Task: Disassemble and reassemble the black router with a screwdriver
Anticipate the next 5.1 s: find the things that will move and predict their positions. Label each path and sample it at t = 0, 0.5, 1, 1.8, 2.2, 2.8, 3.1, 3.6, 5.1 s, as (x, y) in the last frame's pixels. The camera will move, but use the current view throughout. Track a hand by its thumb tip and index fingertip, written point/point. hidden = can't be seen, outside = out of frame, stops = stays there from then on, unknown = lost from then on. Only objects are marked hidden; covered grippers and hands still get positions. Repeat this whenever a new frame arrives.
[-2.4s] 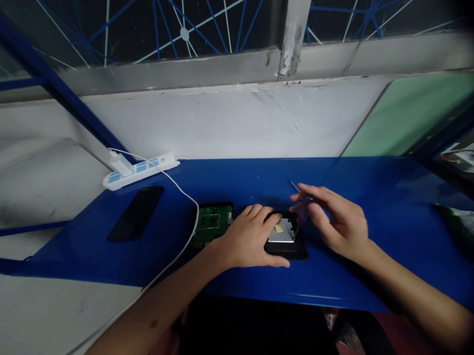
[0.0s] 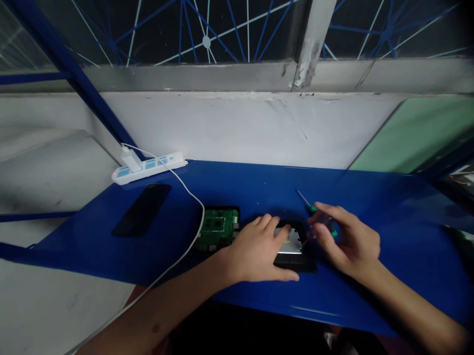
purple and red screwdriver: (312, 234) (290, 210) (286, 211) (307, 205) (303, 211) (301, 212) (303, 212) (304, 211) (300, 215)
black router cover with metal plate: (293, 246) (299, 253) (300, 253) (286, 238) stops
left hand: (301, 283)/(292, 228) (305, 286)/(291, 233) (306, 286)/(291, 233) (283, 269)/(278, 219) (279, 248)/(276, 224) (274, 233)/(272, 233) (274, 231)/(271, 232) (274, 229)/(273, 230) (259, 222)/(269, 230)
right hand: (316, 225)/(318, 204) (299, 216)/(308, 207) (296, 218)/(305, 208) (316, 197)/(315, 190) (311, 202)/(309, 195) (309, 203)/(308, 197) (312, 201)/(312, 195) (314, 200)/(313, 194) (307, 214)/(313, 196)

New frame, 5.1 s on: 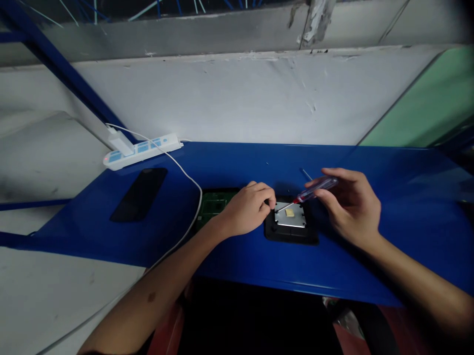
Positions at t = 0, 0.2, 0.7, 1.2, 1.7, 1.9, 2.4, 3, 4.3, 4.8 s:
purple and red screwdriver: (307, 194) (306, 196) (288, 190) (284, 189) (289, 189) (291, 190) (294, 190) (294, 191) stops
left hand: (261, 204)/(271, 212) (263, 204)/(273, 216) (263, 205)/(273, 211) (270, 220)/(278, 202) (285, 248)/(284, 201) (288, 251)/(288, 202) stops
right hand: (314, 193)/(323, 173) (313, 195)/(323, 174) (296, 192)/(291, 167) (290, 192)/(283, 170) (296, 189)/(291, 161) (287, 199)/(289, 174) (306, 190)/(301, 157) (292, 198)/(299, 164) (292, 200)/(292, 175) (293, 195)/(298, 165)

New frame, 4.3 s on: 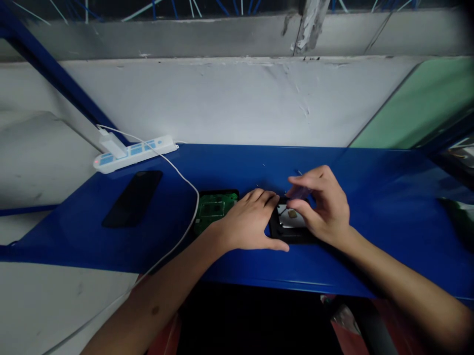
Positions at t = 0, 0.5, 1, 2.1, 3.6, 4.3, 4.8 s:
purple and red screwdriver: (293, 196) (294, 194) (292, 195) (305, 181) (332, 185) stops
black router cover with metal plate: (293, 220) (294, 218) (293, 220) (296, 220) (309, 221) (319, 224) (319, 224)
green circuit board: (215, 209) (215, 209) (215, 209) (215, 209) (215, 209) (226, 211) (238, 220)
black router base shell: (215, 211) (215, 211) (215, 211) (215, 211) (215, 211) (227, 213) (238, 222)
left hand: (290, 251)/(282, 200) (290, 251)/(283, 202) (290, 251)/(284, 202) (289, 252)/(287, 205) (293, 253)/(290, 206) (242, 235)/(239, 184) (242, 252)/(244, 195)
right hand: (290, 199)/(290, 175) (291, 195)/(297, 165) (299, 193)/(299, 161) (305, 180)/(316, 158) (304, 170)/(302, 160) (306, 168)/(303, 161) (303, 170)/(301, 164)

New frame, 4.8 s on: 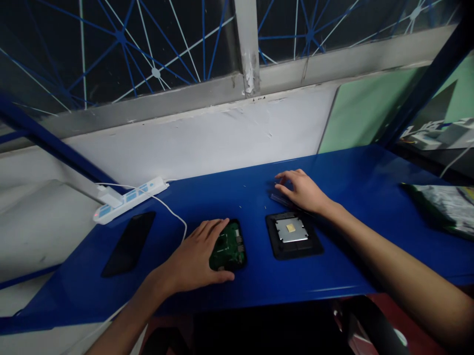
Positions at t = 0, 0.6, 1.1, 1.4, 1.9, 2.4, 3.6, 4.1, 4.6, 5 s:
green circuit board: (226, 246) (251, 237) (247, 238) (247, 238) (246, 237) (246, 235) (246, 224) (247, 218) (248, 222) (248, 228)
black router base shell: (226, 248) (251, 240) (245, 240) (246, 239) (245, 238) (246, 239) (248, 245) stops
left hand: (232, 277)/(229, 220) (262, 268)/(256, 213) (241, 277)/(239, 212) (242, 273)/(238, 212) (242, 274)/(241, 214) (241, 272)/(238, 212) (240, 247)/(233, 201) (243, 243)/(231, 202) (245, 247)/(233, 202) (250, 251)/(240, 204)
right hand: (277, 186)/(275, 180) (273, 189)/(272, 184) (268, 264)/(261, 228) (269, 264)/(264, 232) (269, 264)/(263, 230) (271, 244)/(251, 223) (268, 233)/(254, 203) (264, 242)/(251, 197) (265, 245)/(253, 195) (259, 249)/(248, 201)

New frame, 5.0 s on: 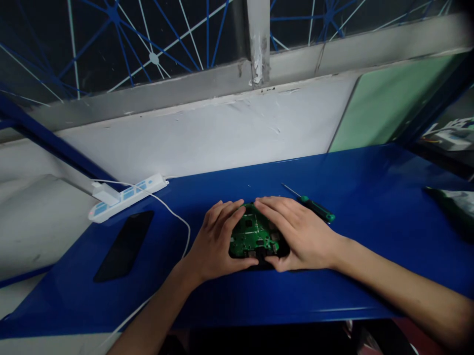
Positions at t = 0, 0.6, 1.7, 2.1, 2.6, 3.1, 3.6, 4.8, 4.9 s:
green circuit board: (254, 233) (240, 237) (254, 216) (255, 215) (253, 222) (252, 224) (251, 226) (247, 220) (248, 219)
left hand: (256, 259)/(246, 208) (256, 265)/(222, 207) (250, 245)/(211, 191) (247, 238)/(216, 192) (244, 247)/(233, 199) (246, 247)/(235, 201) (252, 248)/(243, 205) (252, 256)/(218, 193) (251, 250)/(217, 192)
right hand: (267, 259)/(255, 204) (267, 279)/(259, 199) (270, 247)/(267, 186) (272, 243)/(268, 183) (272, 249)/(264, 190) unknown

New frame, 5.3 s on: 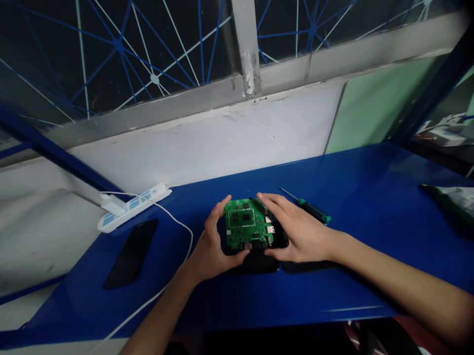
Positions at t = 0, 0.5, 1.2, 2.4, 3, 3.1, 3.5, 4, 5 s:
black router cover with metal plate: (302, 264) (302, 264) (302, 264) (302, 264) (302, 264) (302, 264) (302, 264) (302, 264) (279, 236)
green circuit board: (248, 224) (248, 226) (250, 238) (251, 246) (251, 247) (251, 246) (252, 247) (253, 248) (247, 250)
black router base shell: (256, 259) (256, 259) (256, 259) (256, 259) (252, 251) (252, 251) (252, 251) (251, 251) (239, 258)
left hand: (247, 249)/(223, 203) (247, 252)/(226, 205) (249, 269)/(237, 212) (250, 285)/(245, 218) (251, 287)/(248, 221) (251, 287)/(248, 222) (252, 287)/(250, 226) (253, 287)/(251, 229) (256, 288)/(249, 220)
right hand: (270, 253)/(258, 193) (271, 254)/(257, 197) (276, 246)/(260, 194) (273, 251)/(256, 204) (272, 246)/(255, 208) (272, 246)/(255, 208) (272, 245)/(255, 209) (282, 235)/(272, 197) (300, 261)/(278, 192)

